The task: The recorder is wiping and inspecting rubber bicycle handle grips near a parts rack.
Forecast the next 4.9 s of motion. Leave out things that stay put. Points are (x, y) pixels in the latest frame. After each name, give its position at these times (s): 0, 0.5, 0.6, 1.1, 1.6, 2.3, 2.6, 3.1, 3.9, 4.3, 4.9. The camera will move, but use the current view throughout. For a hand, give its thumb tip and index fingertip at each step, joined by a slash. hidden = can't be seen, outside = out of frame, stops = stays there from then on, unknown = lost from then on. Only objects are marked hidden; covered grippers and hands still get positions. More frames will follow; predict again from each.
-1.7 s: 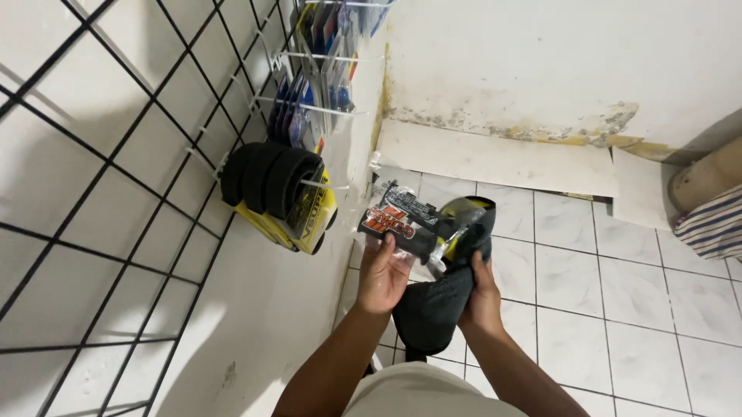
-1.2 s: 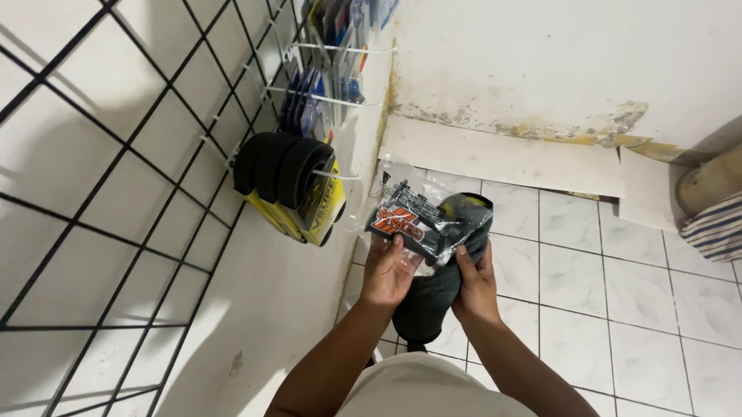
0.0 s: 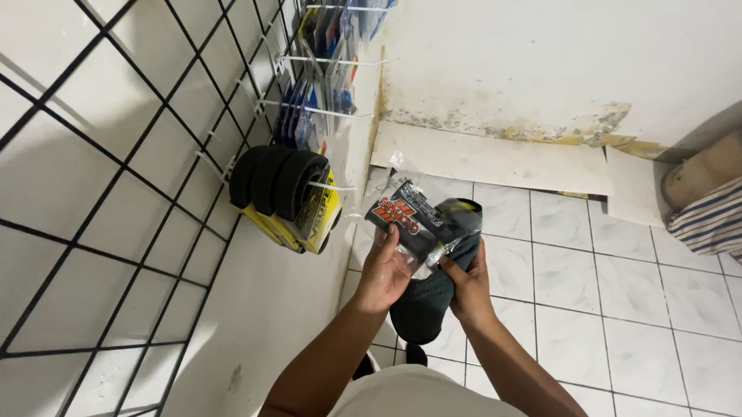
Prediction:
dark grey and yellow cloth: (438, 280) (442, 271) (440, 262) (465, 265) (444, 265) (457, 271) (457, 254) (454, 268) (450, 271) (449, 273) (446, 258)
left hand: (396, 223)/(394, 213) (385, 217)/(382, 208) (385, 218)/(382, 211) (379, 224)/(385, 213) (387, 232)/(387, 218) (389, 230)/(388, 218) (396, 231)/(394, 216) (389, 224)/(388, 211) (400, 228)/(395, 210) (414, 229)/(401, 210) (415, 230)/(402, 216)
right hand: (436, 258)/(461, 229) (442, 258)/(467, 231) (431, 267)/(442, 235) (474, 275)/(487, 238) (444, 252)/(469, 235) (468, 254)/(489, 234) (450, 251)/(477, 231) (454, 257)/(469, 244) (451, 250)/(462, 246) (452, 251)/(459, 249) (454, 266)/(449, 255)

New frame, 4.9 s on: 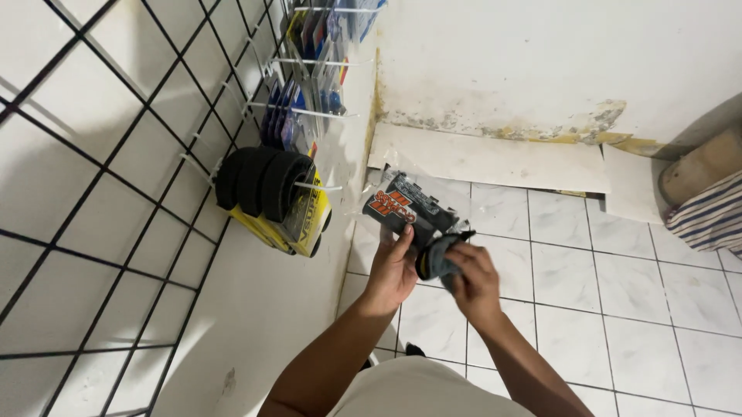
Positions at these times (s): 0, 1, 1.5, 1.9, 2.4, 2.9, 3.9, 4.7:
clear packet of black handle grips: (408, 210) (404, 219) (405, 221) (399, 218) (408, 204) (408, 212) (433, 238) (437, 241)
dark grey and yellow cloth: (441, 257) (459, 263) (459, 260) (459, 281) hidden hidden (439, 242) (453, 266)
left hand: (408, 230)/(396, 217) (408, 234)/(395, 225) (412, 239)/(397, 227) (397, 229)/(388, 220) (402, 218)/(395, 204) (401, 223)/(394, 208) (431, 270)/(425, 243) (432, 279)/(426, 234)
right hand: (449, 265)/(443, 254) (480, 252)/(473, 233) (464, 235)/(472, 232) (467, 261)/(477, 248) (484, 334)/(489, 327) (493, 338)/(499, 332) (437, 253)/(428, 246) (451, 262)/(439, 257)

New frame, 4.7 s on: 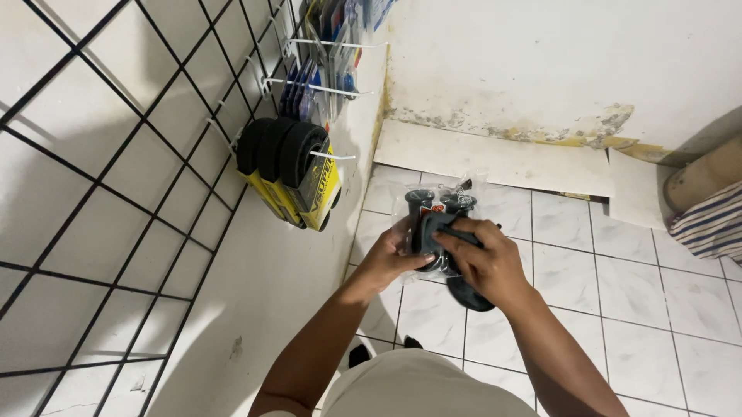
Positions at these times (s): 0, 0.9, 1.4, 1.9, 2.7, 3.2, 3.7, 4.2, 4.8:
clear packet of black handle grips: (439, 224) (437, 226) (432, 224) (426, 224) (423, 220) (415, 212) (428, 244) (433, 221) (432, 232)
dark grey and yellow cloth: (454, 246) (448, 221) (468, 223) (467, 243) (472, 246) (487, 252) (423, 200) (483, 209) (480, 213)
left hand: (433, 260)/(429, 216) (431, 257)/(423, 218) (429, 258)/(418, 210) (426, 257)/(414, 212) (380, 208)/(398, 192) (371, 196)/(393, 184) (402, 228)/(416, 217) (396, 216)/(416, 192) (397, 193)/(399, 196)
right hand: (452, 242)/(441, 237) (451, 234)/(434, 228) (465, 241)/(461, 237) (471, 223)/(468, 208) (467, 225)/(454, 206) (502, 233)/(488, 223) (432, 227)/(424, 192) (479, 205)/(477, 187) (479, 218)/(472, 199)

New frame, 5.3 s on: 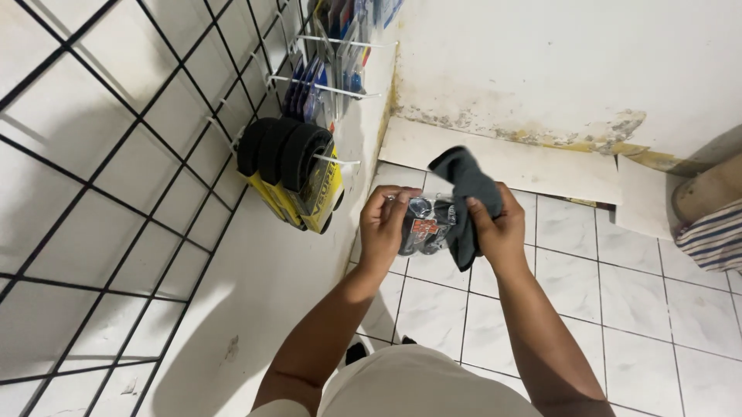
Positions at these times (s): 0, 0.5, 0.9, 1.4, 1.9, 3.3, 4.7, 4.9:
clear packet of black handle grips: (427, 225) (426, 216) (417, 233) (424, 224) (422, 237) (434, 238) (425, 235) (423, 235)
dark grey and yellow cloth: (468, 202) (489, 187) (426, 208) (508, 213) (439, 227) (480, 232) (469, 255) (467, 259)
left hand: (407, 193)/(411, 195) (410, 194)/(414, 196) (415, 209)/(417, 210) (409, 204)/(412, 205) (418, 214)/(421, 213) (411, 214)/(418, 211) (379, 196)/(387, 194) (378, 197)/(385, 195)
right hand: (462, 203)/(471, 186) (486, 208)/(499, 168) (427, 228)/(432, 199) (515, 219)/(509, 188) (431, 234)/(431, 197) (489, 211)/(490, 189) (455, 234)/(464, 209) (452, 229)/(463, 218)

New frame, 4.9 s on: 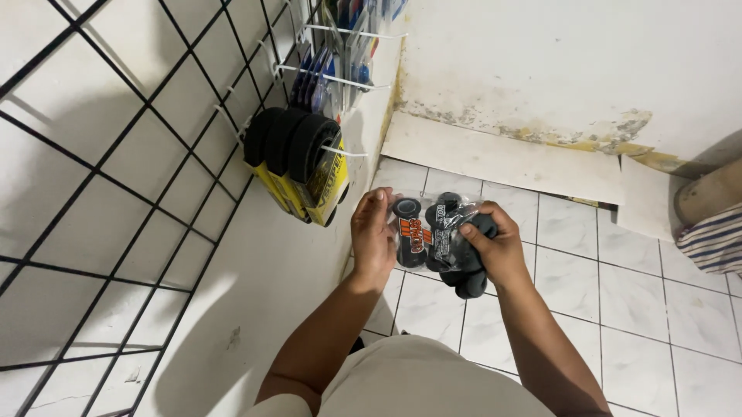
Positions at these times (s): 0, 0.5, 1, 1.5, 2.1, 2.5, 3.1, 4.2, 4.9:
clear packet of black handle grips: (427, 232) (441, 236) (449, 245) (431, 250) (435, 239) (437, 241) (441, 245) (426, 235) (418, 237)
dark grey and yellow cloth: (471, 257) (489, 248) (479, 238) (458, 237) (487, 262) (462, 231) (480, 252) (453, 222) (480, 256)
left hand: (382, 193)/(388, 191) (394, 203)/(382, 180) (451, 220)/(451, 215) (438, 215)/(444, 216) (428, 208)/(430, 206) (446, 218)/(447, 214) (409, 217)/(410, 182) (405, 216)/(413, 217) (379, 201)/(390, 202)
right hand: (456, 226)/(467, 216) (467, 228)/(473, 223) (460, 238)/(464, 230) (444, 244)/(453, 207) (488, 256)/(492, 231) (450, 240)/(463, 211) (484, 220)/(482, 217) (450, 231)/(451, 202) (487, 220)/(479, 203)

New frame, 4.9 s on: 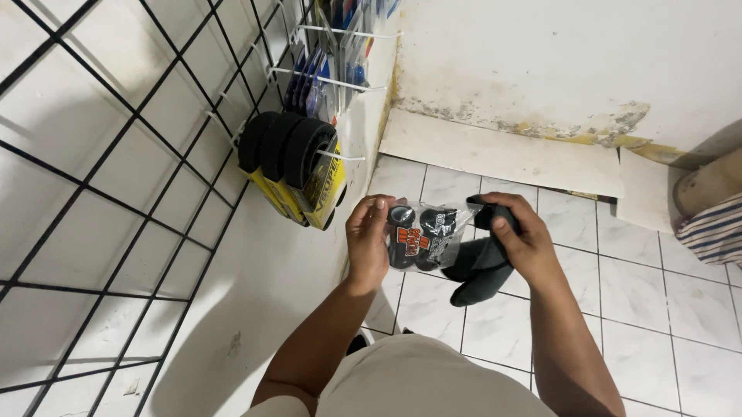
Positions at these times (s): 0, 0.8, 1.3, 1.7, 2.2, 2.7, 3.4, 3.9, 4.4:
clear packet of black handle grips: (422, 236) (433, 244) (437, 246) (433, 228) (437, 212) (431, 230) (434, 217) (437, 207) (440, 207)
dark grey and yellow cloth: (486, 255) (480, 256) (484, 263) (508, 234) (464, 235) (445, 241) (469, 297) (462, 195) (474, 239)
left hand: (382, 200)/(394, 201) (395, 206)/(407, 208) (395, 213)/(416, 200) (389, 196)/(408, 183) (394, 184)/(408, 174) (406, 193)/(415, 185) (383, 178)/(398, 167) (407, 203)/(425, 177) (380, 197)/(394, 173)
right hand: (492, 218)/(483, 201) (487, 214)/(487, 223) (498, 208)/(494, 220) (506, 231)/(544, 207) (427, 259)/(411, 249) (443, 240)/(435, 214) (476, 285)/(458, 286) (454, 213)/(470, 165) (508, 186)/(500, 174)

